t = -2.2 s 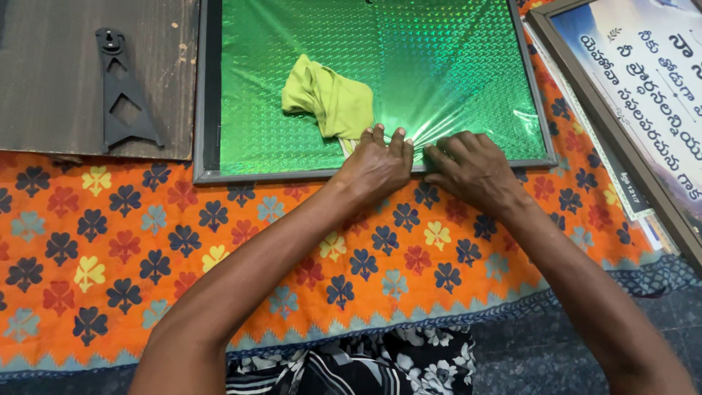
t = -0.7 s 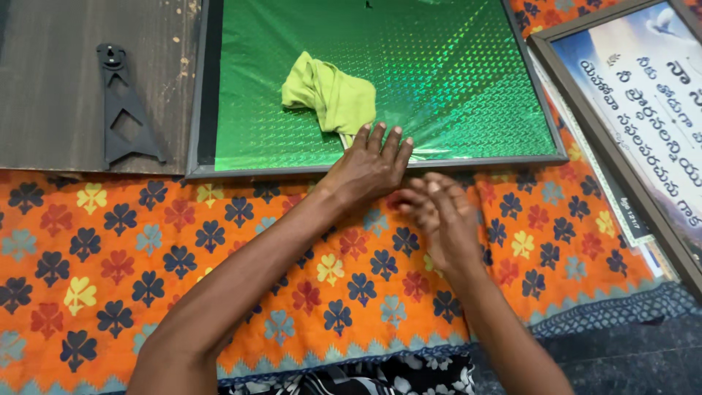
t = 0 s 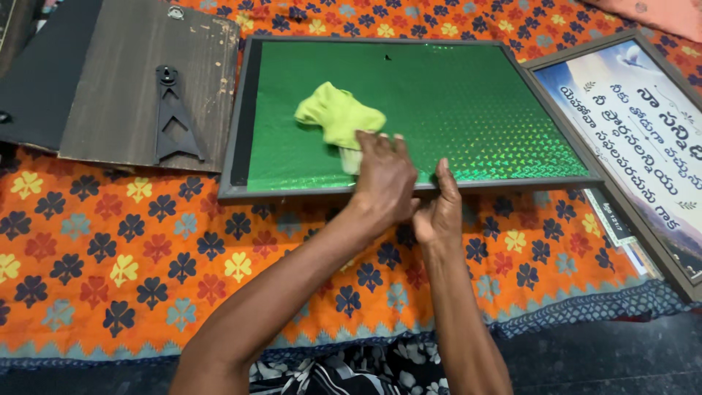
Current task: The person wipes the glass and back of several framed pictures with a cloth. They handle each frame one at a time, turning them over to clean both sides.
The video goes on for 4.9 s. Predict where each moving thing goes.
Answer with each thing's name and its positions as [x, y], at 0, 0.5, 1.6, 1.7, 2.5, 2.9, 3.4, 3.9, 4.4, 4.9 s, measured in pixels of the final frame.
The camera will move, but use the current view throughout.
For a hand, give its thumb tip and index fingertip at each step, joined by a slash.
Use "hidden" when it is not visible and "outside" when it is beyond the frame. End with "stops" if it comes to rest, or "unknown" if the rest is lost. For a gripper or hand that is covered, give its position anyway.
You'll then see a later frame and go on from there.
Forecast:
large brown picture frame with green foil back: [395, 110] [524, 74] outside outside [699, 158] [689, 161] [693, 175] [684, 171] [683, 167] [673, 167]
left hand: [412, 196]/[394, 148] [504, 189]/[505, 124] [699, 145]/[679, 108] outside/[691, 136] [685, 206]/[679, 192] [668, 199]/[668, 190] [574, 164]/[575, 154] [587, 163]/[598, 142] [576, 171]/[592, 141] [535, 173]/[553, 139]
right hand: [444, 161]/[432, 154] [508, 176]/[526, 137] [636, 49]/outside [640, 78]/[687, 19] [621, 163]/[641, 143] [619, 163]/[636, 145] [592, 178]/[624, 157] [595, 177]/[613, 158] [585, 176]/[606, 152] [542, 180]/[564, 157]

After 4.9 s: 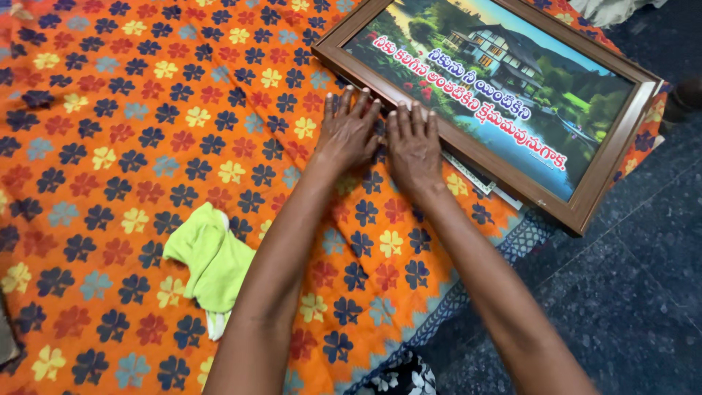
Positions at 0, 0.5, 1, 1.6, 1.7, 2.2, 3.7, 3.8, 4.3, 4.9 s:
lime green cloth: [211, 261] [211, 261] [153, 328] outside outside outside [114, 280] [144, 248] [268, 210] [165, 248]
portrait photo plaque with gray back and stand: [5, 335] [5, 335] [5, 335] [5, 335] [5, 335] outside outside outside [168, 208] [192, 222]
left hand: [377, 139]/[375, 100] [252, 174]/[239, 148] [150, 240]/[136, 212] outside outside outside outside [25, 253]/outside [257, 260]/[239, 232] [115, 225]/[106, 208]
right hand: [386, 143]/[393, 112] [260, 213]/[261, 175] [164, 297]/[154, 244] [20, 380]/outside outside outside [67, 217]/[58, 209] [118, 187]/[109, 183] [270, 145]/[267, 141] [181, 203]/[169, 189]

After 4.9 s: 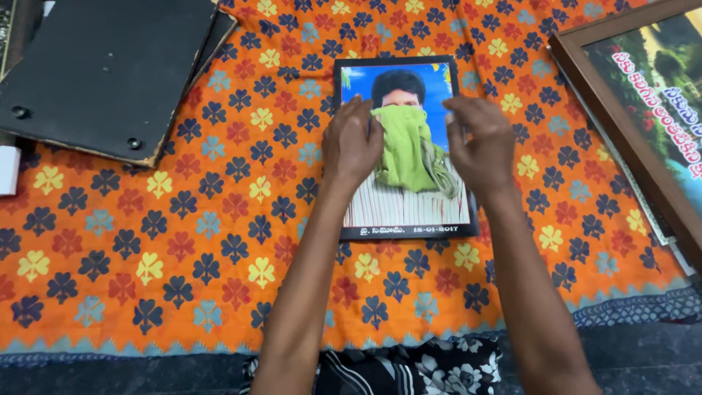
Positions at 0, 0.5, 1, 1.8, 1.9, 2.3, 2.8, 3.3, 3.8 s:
lime green cloth: [408, 150] [397, 102] [391, 86] [351, 61] [345, 66] [420, 56] [351, 59] [402, 63] [364, 68]
left hand: [374, 120]/[371, 105] [375, 114]/[372, 90] [387, 101]/[366, 80] [384, 101]/[348, 63] [383, 100]/[347, 63] [389, 104]/[363, 86] [387, 107]/[347, 71] [384, 105]/[345, 72] [374, 104]/[340, 68]
right hand: [443, 122]/[442, 107] [390, 130]/[393, 99] [398, 112]/[392, 87] [345, 83]/[339, 61] [341, 87]/[333, 69] [412, 71]/[412, 46] [346, 77]/[337, 61] [396, 84]/[388, 60] [348, 92]/[345, 66]

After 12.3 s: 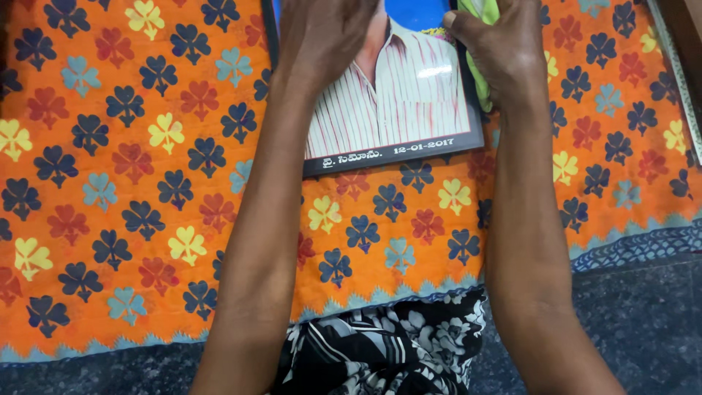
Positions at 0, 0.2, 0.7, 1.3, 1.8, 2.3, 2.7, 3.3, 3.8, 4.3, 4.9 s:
lime green cloth: [480, 27] [474, 29] [479, 24] [494, 18] outside outside outside [439, 6] outside outside outside
portrait photo plaque with gray back and stand: hidden [370, 47] [363, 51] [375, 49] [387, 37] outside [529, 16] [444, 53] [453, 61] stops
right hand: [449, 21]/outside [446, 21]/[459, 3] [452, 15]/outside [463, 8]/outside outside outside outside [425, 45]/outside outside outside outside

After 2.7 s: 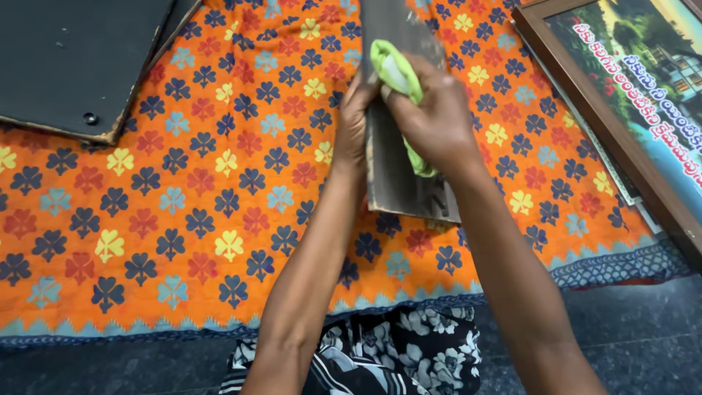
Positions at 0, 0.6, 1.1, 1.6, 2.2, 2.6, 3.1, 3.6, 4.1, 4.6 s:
lime green cloth: [399, 86] [364, 113] [390, 86] [379, 86] [409, 60] [415, 71] [392, 71] [401, 89] [393, 79] [393, 99]
portrait photo plaque with gray back and stand: [411, 115] [377, 142] [382, 146] [379, 143] [381, 145] [380, 144] [384, 146] [383, 144] [370, 141] [363, 138]
left hand: [372, 72]/[384, 49] [332, 106]/[312, 86] [375, 110]/[347, 85] [374, 125]/[357, 99] [377, 125]/[361, 97] [376, 126]/[361, 98] [376, 127]/[360, 99] [378, 127]/[361, 99] [351, 104]/[316, 73] [341, 97]/[304, 67]
right hand: [390, 86]/[390, 50] [359, 135]/[361, 104] [395, 106]/[390, 85] [388, 93]/[386, 80] [407, 63]/[407, 50] [416, 76]/[416, 63] [390, 71]/[386, 53] [396, 64]/[384, 56] [333, 62]/[332, 49] [340, 112]/[337, 102]

